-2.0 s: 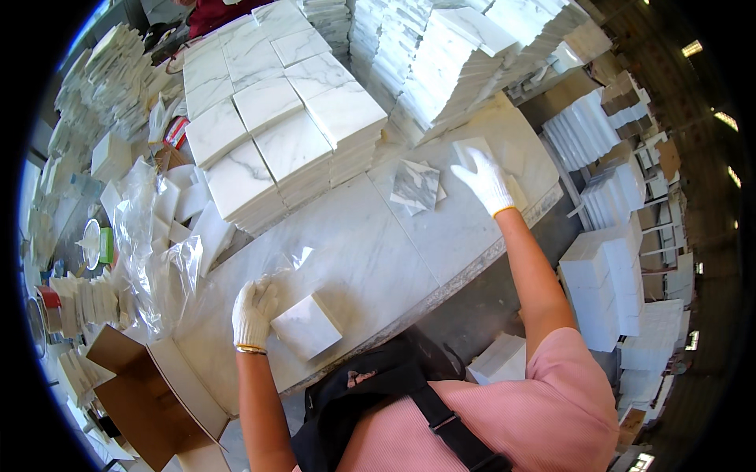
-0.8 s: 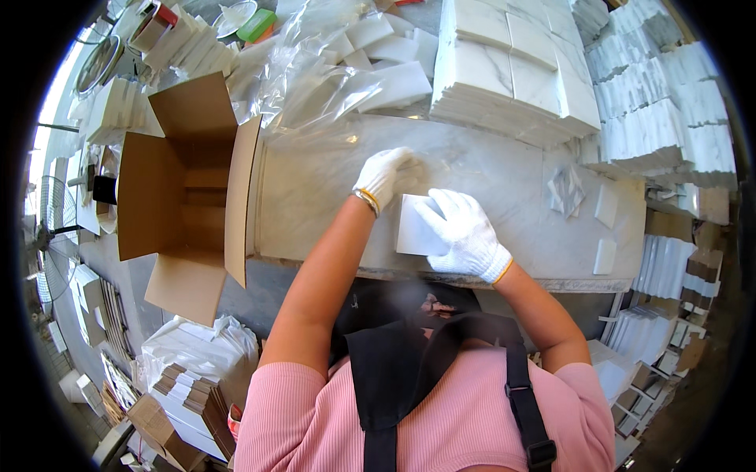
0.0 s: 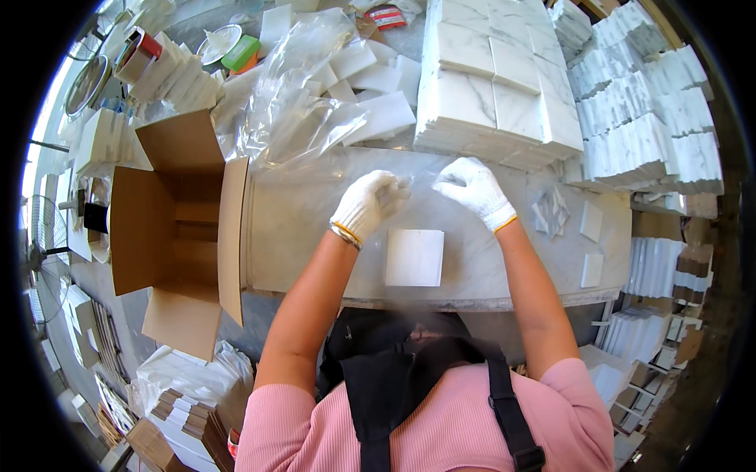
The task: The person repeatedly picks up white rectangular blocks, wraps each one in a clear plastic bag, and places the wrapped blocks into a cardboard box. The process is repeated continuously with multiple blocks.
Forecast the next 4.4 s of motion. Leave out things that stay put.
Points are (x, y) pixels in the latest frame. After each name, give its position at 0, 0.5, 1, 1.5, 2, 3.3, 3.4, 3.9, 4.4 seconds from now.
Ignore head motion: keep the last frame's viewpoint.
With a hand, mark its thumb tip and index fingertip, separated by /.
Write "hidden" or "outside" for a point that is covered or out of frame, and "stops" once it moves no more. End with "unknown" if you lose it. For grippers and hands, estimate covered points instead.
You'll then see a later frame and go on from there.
clear plastic sheet: (419, 189) (405, 268) (409, 273) (399, 264) (412, 270) (409, 287) (407, 291) (417, 294) (420, 269)
pair of white marble tiles: hidden hidden hidden hidden hidden outside outside outside (456, 135)
left hand: (387, 175)/(388, 184) (382, 289)/(383, 292) (395, 287)/(387, 293) (375, 276)/(394, 281) (392, 288)/(392, 291) (373, 301)/(378, 299) (372, 304)/(379, 303) (379, 310)/(377, 314) (395, 299)/(390, 294)
right hand: (439, 192)/(443, 183) (436, 312)/(443, 307) (428, 335)/(427, 331) (387, 307)/(382, 269) (432, 310)/(435, 301) outside outside outside (474, 135)/(461, 96)

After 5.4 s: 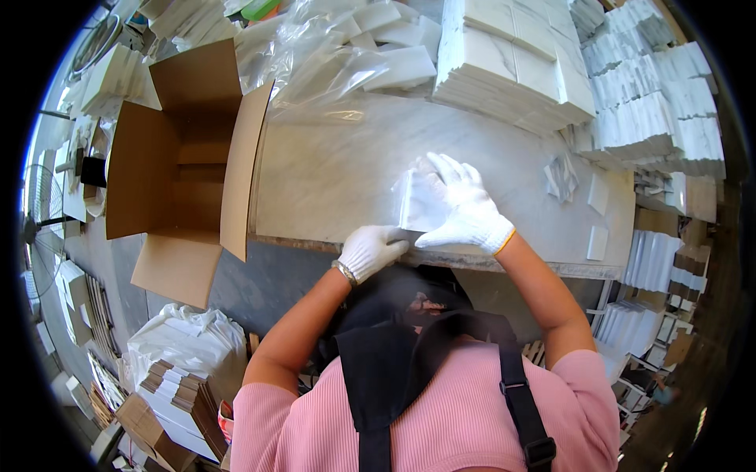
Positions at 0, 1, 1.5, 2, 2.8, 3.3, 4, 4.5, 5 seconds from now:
stack of white marble tiles: (425, 212) (425, 212) (427, 213) (433, 254) (420, 245) (424, 209) (425, 208) (417, 200) (370, 193)
clear plastic sheet: (417, 201) (438, 194) (430, 204) (438, 248) (425, 240) (424, 208) (425, 208) (417, 200) (372, 192)
pair of white marble tiles: (430, 201) (436, 199) (429, 209) (436, 253) (420, 254) (421, 226) (423, 225) (416, 216) (379, 214)
left hand: (405, 244)/(401, 245) (422, 245)/(423, 210) (410, 192)/(403, 170) (436, 230)/(438, 213) (400, 256)/(399, 198) (409, 231)/(395, 165) (397, 172)/(410, 179) (424, 218)/(415, 171) (373, 241)/(347, 146)
right hand: (424, 232)/(424, 159) (477, 224)/(465, 197) (435, 218)/(444, 174) (441, 266)/(460, 233) (422, 274)/(443, 226) (427, 242)/(461, 174) (443, 250)/(467, 166) (425, 215)/(414, 160) (397, 236)/(331, 114)

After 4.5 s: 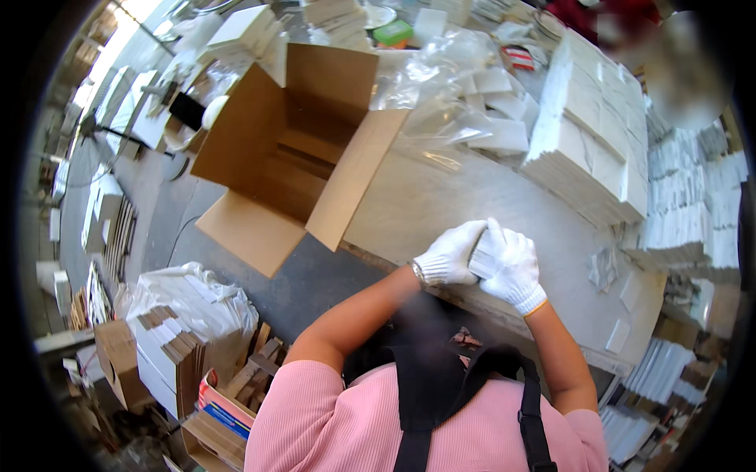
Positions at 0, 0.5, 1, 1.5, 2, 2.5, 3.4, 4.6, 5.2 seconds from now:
stack of white marble tiles: (484, 254) (477, 230) (281, 169) (281, 173) (270, 181) (291, 192) (272, 188) stops
clear plastic sheet: (484, 254) (480, 230) (282, 169) (283, 173) (271, 182) (292, 192) (272, 188) stops
pair of white marble tiles: (480, 267) (477, 249) (280, 178) (278, 183) (266, 193) (287, 204) (267, 200) stops
clear plastic sheet: hidden hidden hidden hidden hidden hidden (440, 80) (456, 67) (537, 284)
left hand: (485, 271)/(489, 229) (462, 270)/(463, 189) (238, 141)/(235, 97) (233, 172)/(253, 163) (239, 178)/(257, 171) (238, 184)/(257, 176) (414, 69)/(415, 48) (474, 35)/(478, 42) (446, 271)/(448, 262)
right hand: (485, 269)/(492, 219) (476, 273)/(466, 161) (286, 180)/(283, 110) (277, 196)/(288, 152) (255, 163)/(286, 136) (300, 157)/(320, 175) (507, 265)/(495, 279) (552, 212)/(534, 206) (582, 294)/(552, 265)

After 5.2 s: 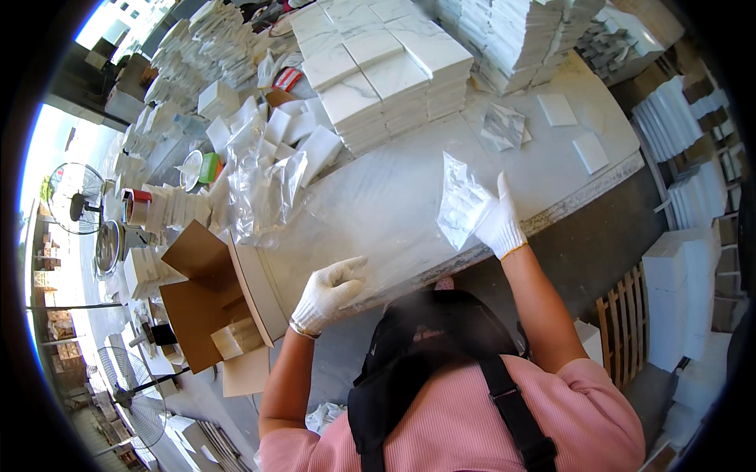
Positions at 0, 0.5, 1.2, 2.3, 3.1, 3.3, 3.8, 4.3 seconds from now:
clear plastic sheet: (455, 210) (417, 278) (425, 277) (410, 272) (390, 221) (394, 216) (381, 215) (377, 204)
left hand: (359, 286)/(361, 276) (379, 299)/(379, 291) (380, 308)/(381, 302) (415, 291)/(406, 283) (378, 223)/(382, 226) (373, 215)/(376, 217) (357, 202)/(367, 207) (372, 207)/(374, 200)
right hand: (505, 171)/(461, 178) (470, 248)/(482, 201) (466, 219)/(473, 216) (381, 249)/(386, 228) (389, 209)/(369, 195) (405, 213)/(386, 194) (384, 203)/(380, 191) (364, 202)/(377, 202)

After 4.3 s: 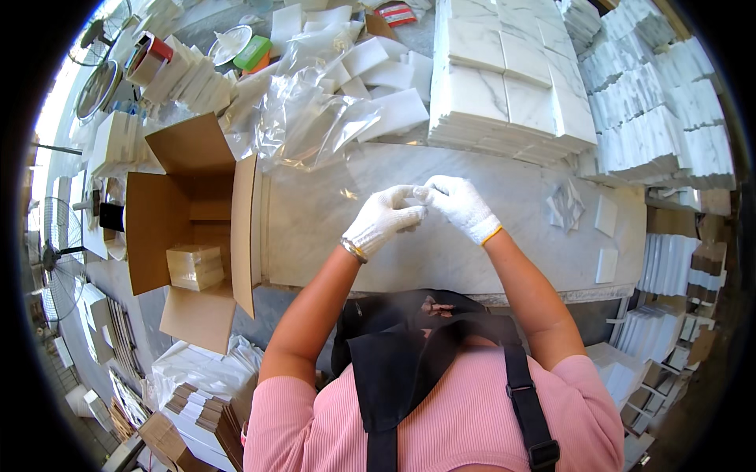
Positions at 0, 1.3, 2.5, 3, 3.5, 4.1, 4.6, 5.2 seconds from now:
clear plastic sheet: (421, 203) (428, 186) hidden hidden (410, 182) (419, 184) (421, 190) (423, 225)
pair of grey-veined marble tiles: hidden hidden hidden (510, 98) (423, 237) (423, 244) (424, 248) (423, 250)
left hand: (423, 209)/(421, 198) (406, 186)/(395, 183) (416, 187)/(404, 178) (408, 180)/(395, 176) (410, 175)/(397, 173) (411, 174)/(397, 171) (409, 174)/(395, 171) (404, 236)/(397, 226)
right hand: (416, 197)/(424, 201) (477, 183)/(480, 172) unknown

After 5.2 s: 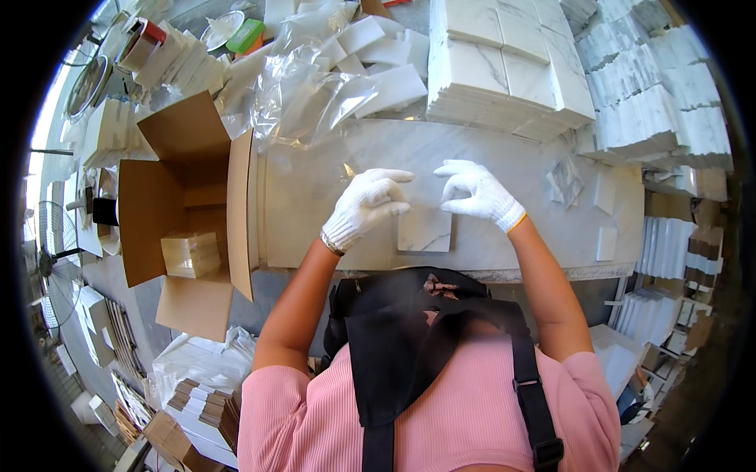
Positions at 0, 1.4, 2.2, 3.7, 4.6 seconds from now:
clear plastic sheet: (425, 201) (426, 231) (425, 229) (425, 229) hidden
pair of grey-veined marble tiles: hidden hidden outside (499, 94) (424, 221)
left hand: (406, 212)/(399, 201) (426, 220)/(431, 198) (416, 253)/(421, 222) (415, 254)/(417, 217) (418, 244)/(418, 189)
right hand: (448, 209)/(450, 199) (415, 269)/(399, 266) outside (518, 83)/(488, 49) (438, 251)/(427, 193)

